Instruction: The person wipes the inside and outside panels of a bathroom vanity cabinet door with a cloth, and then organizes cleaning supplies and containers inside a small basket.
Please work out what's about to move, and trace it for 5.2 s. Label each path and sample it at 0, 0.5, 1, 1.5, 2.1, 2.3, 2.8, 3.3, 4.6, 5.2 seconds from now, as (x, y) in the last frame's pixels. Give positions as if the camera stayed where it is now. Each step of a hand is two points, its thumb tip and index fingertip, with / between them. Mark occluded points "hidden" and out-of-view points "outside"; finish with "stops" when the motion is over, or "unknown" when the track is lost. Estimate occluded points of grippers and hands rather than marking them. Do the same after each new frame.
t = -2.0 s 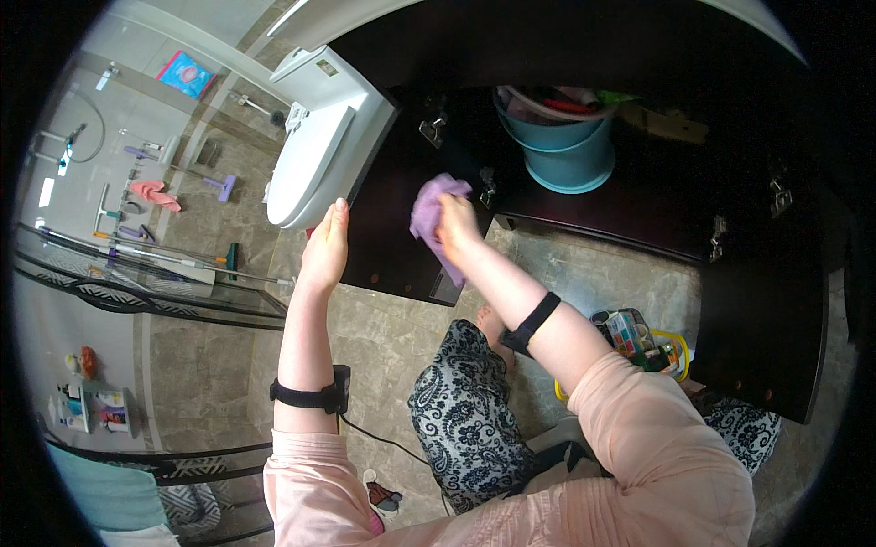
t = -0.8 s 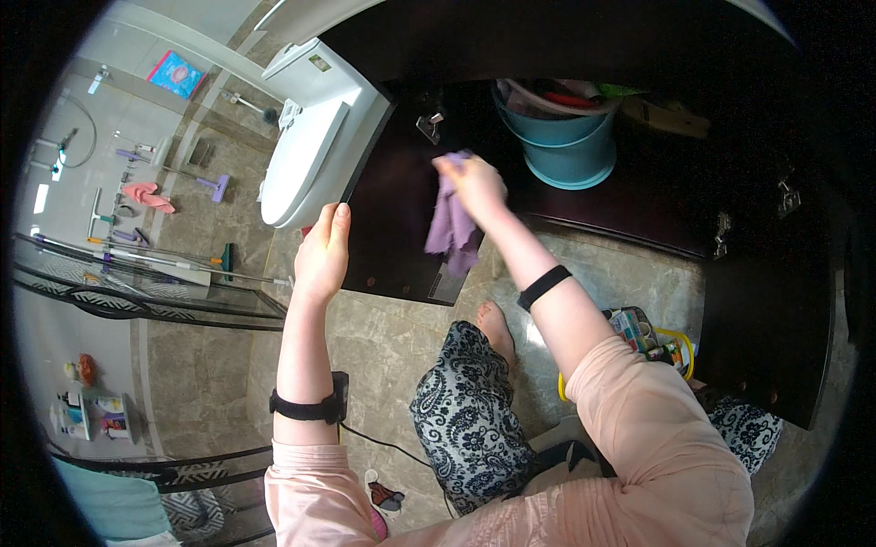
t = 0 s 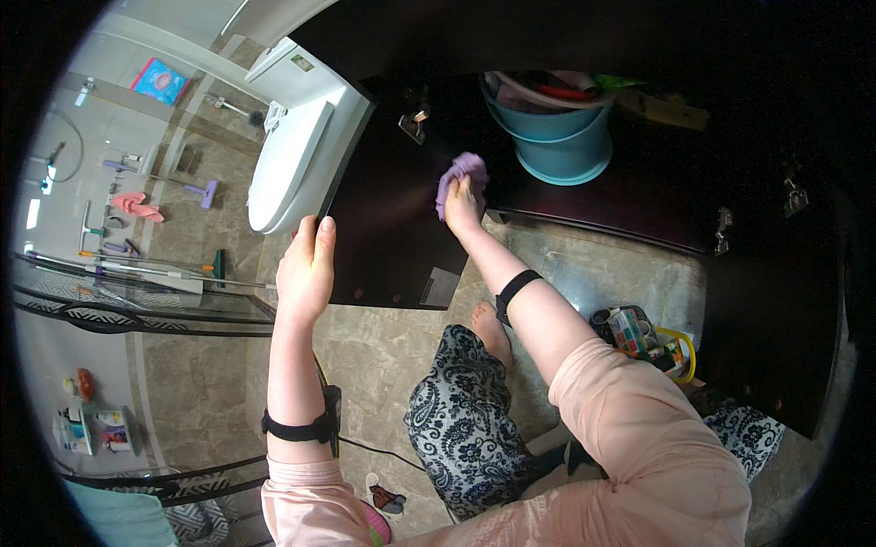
purple cleaning cloth: (464, 178) (444, 169) (442, 217) (462, 170) (436, 233) (468, 213) (450, 278) (383, 276) (402, 250) (374, 151)
dark wooden cabinet door: (400, 219) (383, 228) (380, 228) (383, 230) (385, 226) (386, 226) (390, 227) (385, 227) (398, 227) (424, 258)
left hand: (326, 219)/(319, 218) (309, 231)/(305, 235) (311, 230)/(305, 240) (316, 234)/(307, 239) (319, 233)/(308, 235) (316, 234)/(306, 239) (320, 228)/(312, 229) (309, 221)/(316, 218) (321, 200)/(355, 199) (340, 235)/(394, 210)
right hand: (451, 176)/(459, 173) (427, 170)/(432, 161) (425, 225)/(428, 222) (465, 184)/(466, 188) (415, 247)/(418, 231) (456, 193)/(468, 198) (435, 261)/(439, 268) (358, 320)/(353, 291) (386, 300)/(378, 253) (368, 178)/(369, 159)

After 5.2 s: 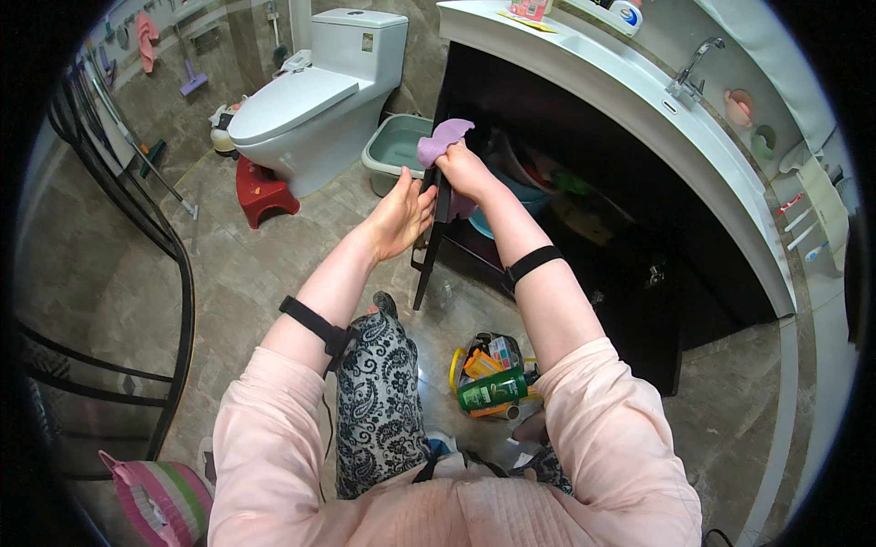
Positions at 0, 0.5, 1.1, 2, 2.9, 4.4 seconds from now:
purple cleaning cloth: (445, 141) (447, 194) (449, 167) (441, 201) (447, 178) (452, 165)
left hand: (406, 169)/(424, 182) (441, 224)/(451, 218) (432, 252)/(440, 235) (413, 255)/(424, 236) (421, 260)/(431, 235) (427, 264)/(431, 236)
right hand: (434, 152)/(432, 143) (445, 214)/(435, 197) (440, 189)/(445, 185) (455, 196)/(445, 183) (440, 156)/(445, 122) (432, 133)/(438, 107)

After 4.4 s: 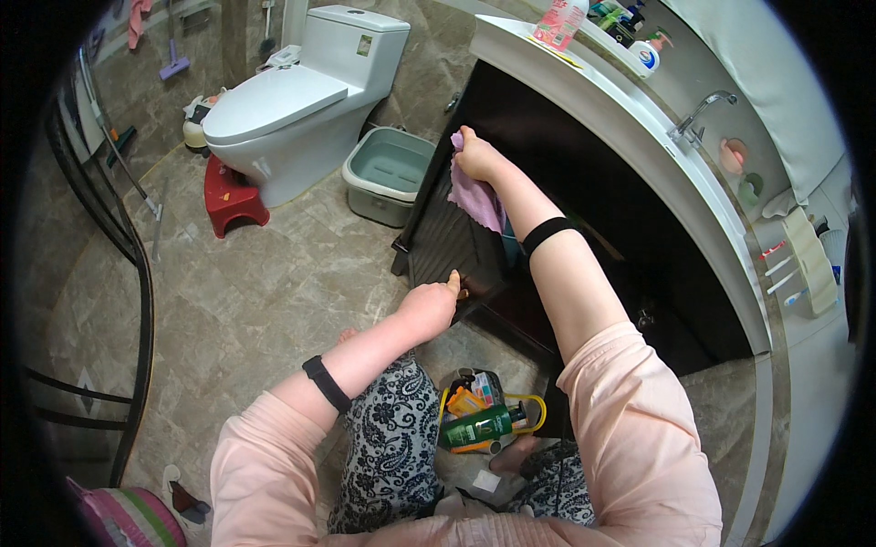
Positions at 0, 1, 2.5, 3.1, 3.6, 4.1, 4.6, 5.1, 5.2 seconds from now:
purple cleaning cloth: (472, 194) (483, 315) (451, 158) (435, 196) (412, 256) (437, 192) (449, 198) (438, 163) (438, 165)
dark wooden cabinet door: (452, 243) (457, 241) (451, 258) (444, 247) (431, 243) (442, 248) (445, 256) (431, 246) (432, 248)
left hand: (448, 300)/(451, 270) (455, 294)/(455, 276) (466, 177)/(476, 176) (442, 225)/(438, 198) (428, 238)/(420, 226) (452, 204)/(445, 183) (458, 229)/(456, 200) (450, 179)/(446, 162) (449, 175)/(445, 158)
right hand: (458, 157)/(464, 129) (496, 275)/(502, 228) (478, 228)/(496, 197) (472, 225)/(492, 191) (469, 224)/(489, 189) (467, 224)/(489, 190) (468, 226)/(486, 194) (462, 225)/(482, 192) (460, 224)/(482, 190)

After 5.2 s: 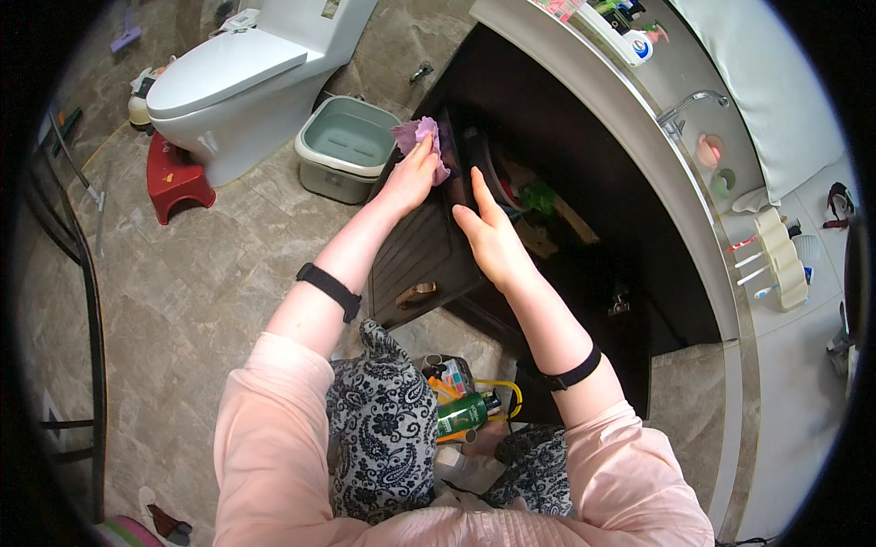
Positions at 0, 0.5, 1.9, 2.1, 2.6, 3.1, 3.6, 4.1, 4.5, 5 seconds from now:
purple cleaning cloth: (422, 142) (431, 217) (428, 184) (440, 230) (374, 289) (393, 178) (375, 301) (371, 252) (491, 207) (437, 266)
dark wooden cabinet door: (423, 237) (421, 239) (422, 235) (420, 227) (416, 225) (424, 234) (428, 230) (426, 228) (492, 246) (415, 218)
left hand: (435, 154)/(428, 135) (436, 231)/(434, 202) (439, 195)/(434, 167) (455, 256)/(448, 212) (382, 270)/(371, 264) (410, 185)/(403, 168) (375, 277)/(385, 291) (379, 232)/(379, 242) (512, 178)/(503, 161) (381, 163)/(358, 144)
right hand: (458, 211)/(478, 173) (455, 209)/(475, 174) (446, 200)/(466, 170) (464, 190)/(473, 170) (457, 195)/(466, 170) (468, 207)/(478, 179) (468, 202)/(478, 173) (457, 199)/(471, 172) (494, 207)/(464, 184) (470, 241)/(451, 239)

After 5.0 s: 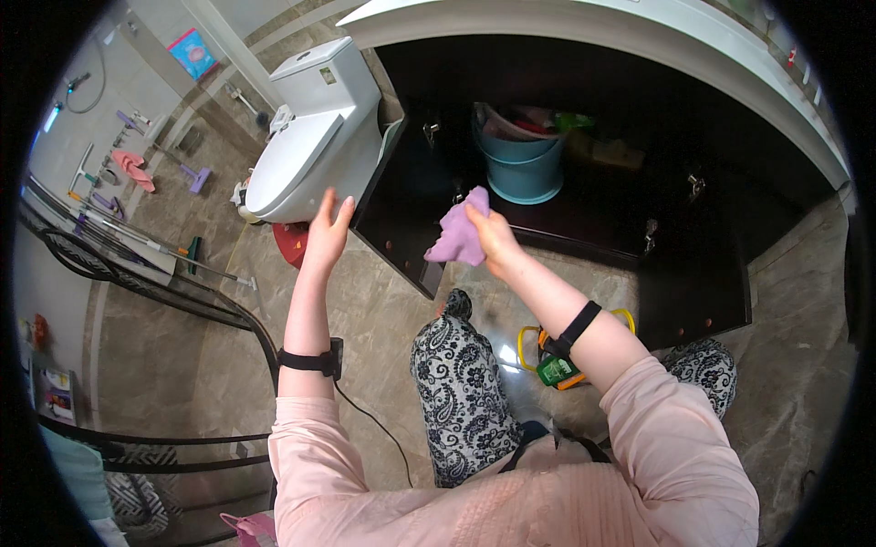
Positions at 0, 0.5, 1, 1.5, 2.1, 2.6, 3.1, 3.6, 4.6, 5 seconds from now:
purple cleaning cloth: (460, 231) (442, 217) (429, 224) (444, 220) (443, 149) (445, 239) (442, 295) (505, 231) (486, 206) (573, 221)
dark wooden cabinet door: (407, 208) (447, 203) (434, 196) (432, 191) (441, 199) (430, 200) (429, 203) (417, 184) stops
left hand: (356, 191)/(351, 183) (402, 184)/(388, 191) (396, 194)/(377, 196) (396, 183)/(384, 190) (397, 187)/(380, 193) (387, 189)/(367, 196) (391, 187)/(374, 193) (390, 196)/(376, 174) (445, 270)/(446, 249) (459, 270)/(456, 252)
right hand: (476, 200)/(467, 204) (413, 230)/(427, 220) (411, 222)/(419, 216) (434, 220)/(444, 213) (428, 164)/(431, 148) (434, 227)/(440, 223) (447, 277)/(445, 293) (496, 217)/(513, 221) (485, 226)/(484, 206) (577, 230)/(581, 212)

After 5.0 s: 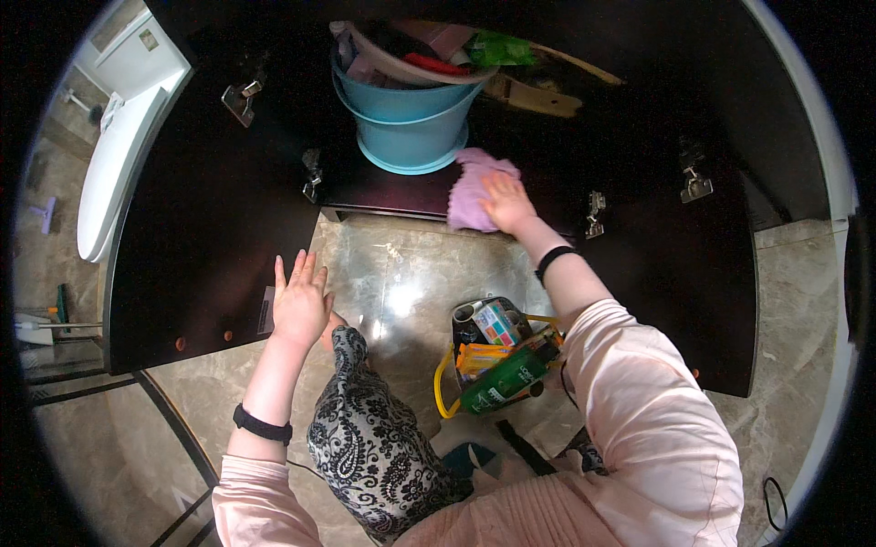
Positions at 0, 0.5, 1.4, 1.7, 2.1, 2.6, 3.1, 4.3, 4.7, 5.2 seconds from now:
purple cleaning cloth: (476, 189) (481, 153) (500, 167) (524, 144) (554, 160) (536, 201) (543, 145) (508, 188) (520, 146) (551, 162)
left hand: (332, 294)/(324, 267) (353, 306)/(344, 283) (378, 280)/(372, 254) (376, 286)/(373, 262) (372, 283)/(369, 261) (381, 279)/(376, 255) (379, 269)/(376, 244) (386, 268)/(381, 242) (377, 277)/(372, 256) (379, 268)/(377, 244)
right hand: (483, 200)/(486, 175) (461, 156)/(471, 136) (490, 176)/(500, 154) (512, 140)/(522, 124) (546, 153)/(561, 138) (528, 196)/(562, 200) (532, 137)/(541, 127) (496, 192)/(508, 168) (515, 140)/(526, 126) (545, 162)/(561, 150)

